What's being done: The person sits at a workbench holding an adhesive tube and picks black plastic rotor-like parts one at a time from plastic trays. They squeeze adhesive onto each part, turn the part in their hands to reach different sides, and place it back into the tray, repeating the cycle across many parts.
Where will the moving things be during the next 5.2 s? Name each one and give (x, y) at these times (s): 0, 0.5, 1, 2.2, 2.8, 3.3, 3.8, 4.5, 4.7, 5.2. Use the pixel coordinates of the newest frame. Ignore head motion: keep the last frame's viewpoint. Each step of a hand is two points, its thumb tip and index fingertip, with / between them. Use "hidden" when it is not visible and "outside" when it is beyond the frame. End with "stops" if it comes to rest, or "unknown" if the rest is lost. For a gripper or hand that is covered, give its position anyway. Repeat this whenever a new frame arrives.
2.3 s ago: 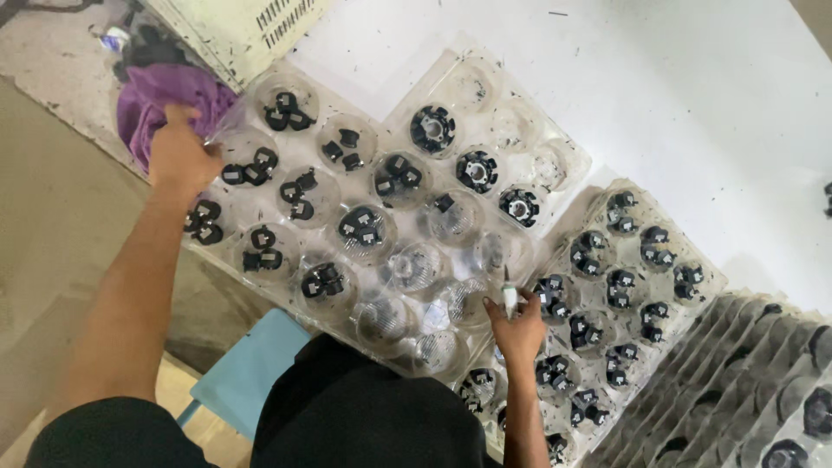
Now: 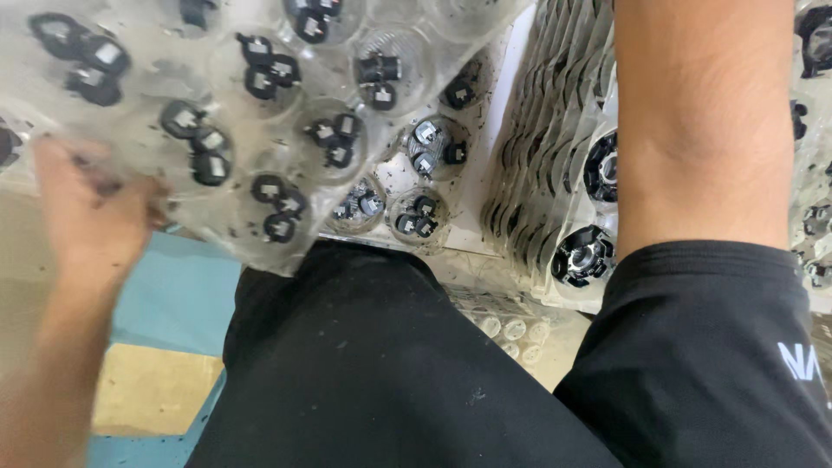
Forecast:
clear plastic tray of small black parts: (247, 85) (405, 86) (400, 78) (389, 45) stops
left hand: (152, 189)/(100, 161) (333, 228)/(335, 220) (287, 217)/(293, 220) outside outside unknown

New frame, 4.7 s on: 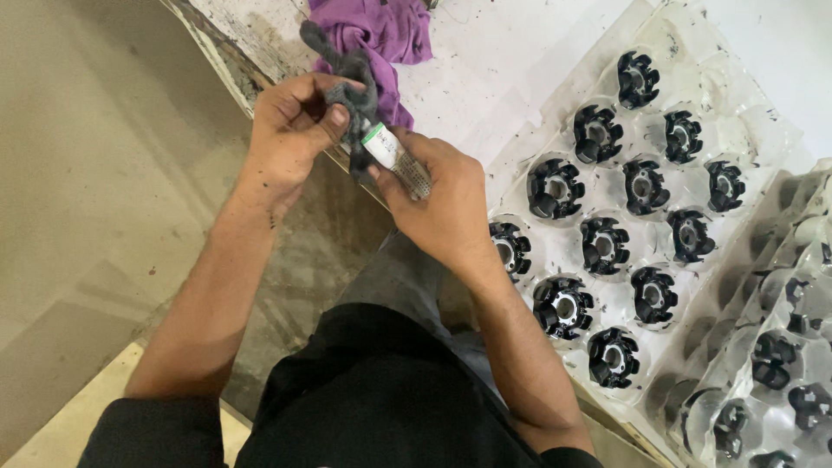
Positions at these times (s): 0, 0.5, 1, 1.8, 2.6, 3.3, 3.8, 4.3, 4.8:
white adhesive tube with green band: (391, 155) (398, 173) (416, 179) (458, 203) (449, 195) (441, 212) (435, 222) (439, 233) (435, 239)
dark grey glove rag: (352, 91) (362, 128) (353, 118) (389, 143) (393, 135) (412, 150) (418, 166) (418, 172) (417, 180)
left hand: (352, 111)/(358, 90) (360, 141)/(365, 130) (350, 136)/(360, 126) (417, 175)/(426, 168) (391, 127)/(408, 117) (411, 149)/(416, 135) (413, 159)/(424, 147) (416, 175)/(427, 160) (417, 177)/(421, 166)
right hand: (378, 171)/(396, 129) (388, 188)/(404, 153) (474, 214)/(462, 199) (502, 211)/(489, 200) (488, 264)/(483, 225) (445, 252)/(431, 252) (435, 265)/(428, 257) (431, 280)/(425, 271) (450, 272)/(422, 276)

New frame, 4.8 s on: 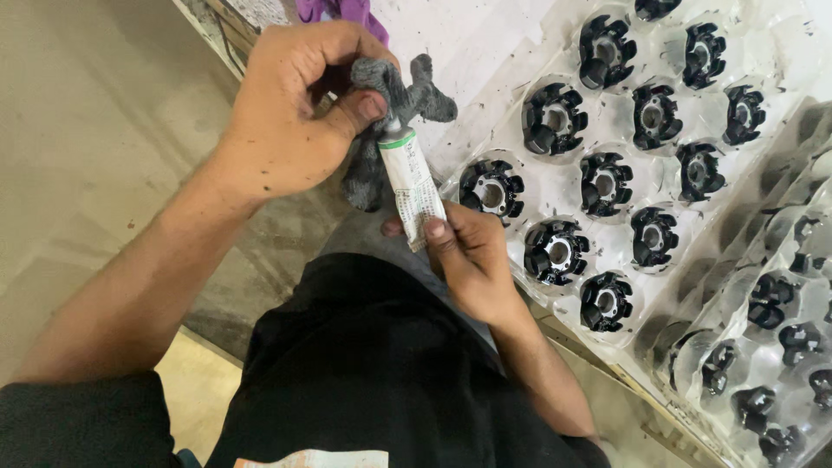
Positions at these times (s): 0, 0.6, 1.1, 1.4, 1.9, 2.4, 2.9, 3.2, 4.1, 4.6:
white adhesive tube with green band: (410, 179) (418, 190) (414, 189) (404, 189) (405, 190) (415, 204) (414, 203) (425, 198) (497, 175) (559, 225)
dark grey glove rag: (387, 107) (399, 115) (396, 120) (381, 114) (376, 122) (387, 133) (390, 128) (398, 125) (433, 152) (503, 191)
left hand: (383, 100)/(387, 84) (395, 117)/(396, 100) (387, 125)/(387, 105) (374, 113)/(377, 97) (380, 115)/(379, 107) (385, 133)/(390, 113) (392, 125)/(393, 115) (394, 131)/(398, 109) (441, 154)/(421, 133) (510, 221)/(482, 200)
right hand: (429, 218)/(398, 223) (405, 235)/(403, 225) (407, 218)/(400, 226) (425, 222)/(396, 228) (422, 225)/(401, 230) (420, 257)/(404, 243) (428, 246)/(402, 233) (435, 219)/(413, 232) (540, 184)/(537, 157) (589, 226)/(596, 210)

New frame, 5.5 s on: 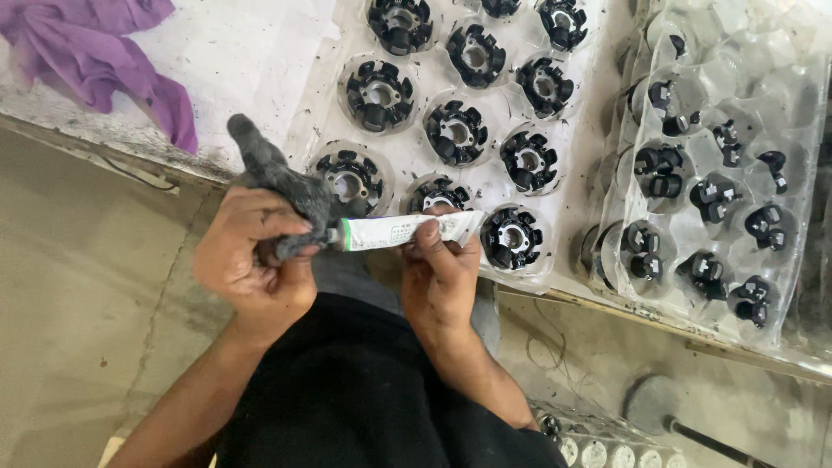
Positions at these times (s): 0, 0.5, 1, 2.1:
white adhesive tube with green band: (397, 231) (401, 227) (469, 186) (605, 247)
dark grey glove rag: (293, 192) (275, 205) outside hidden
black rotor-like part: (476, 56) (476, 56) (476, 56) (486, 102)
left hand: (311, 222)/(300, 226) (241, 212)/(254, 205) (8, 42)/outside (512, 118)/(482, 107)
right hand: (429, 228)/(434, 218) (446, 216)/(447, 210) (506, 198)/(505, 183) (627, 267)/(637, 260)

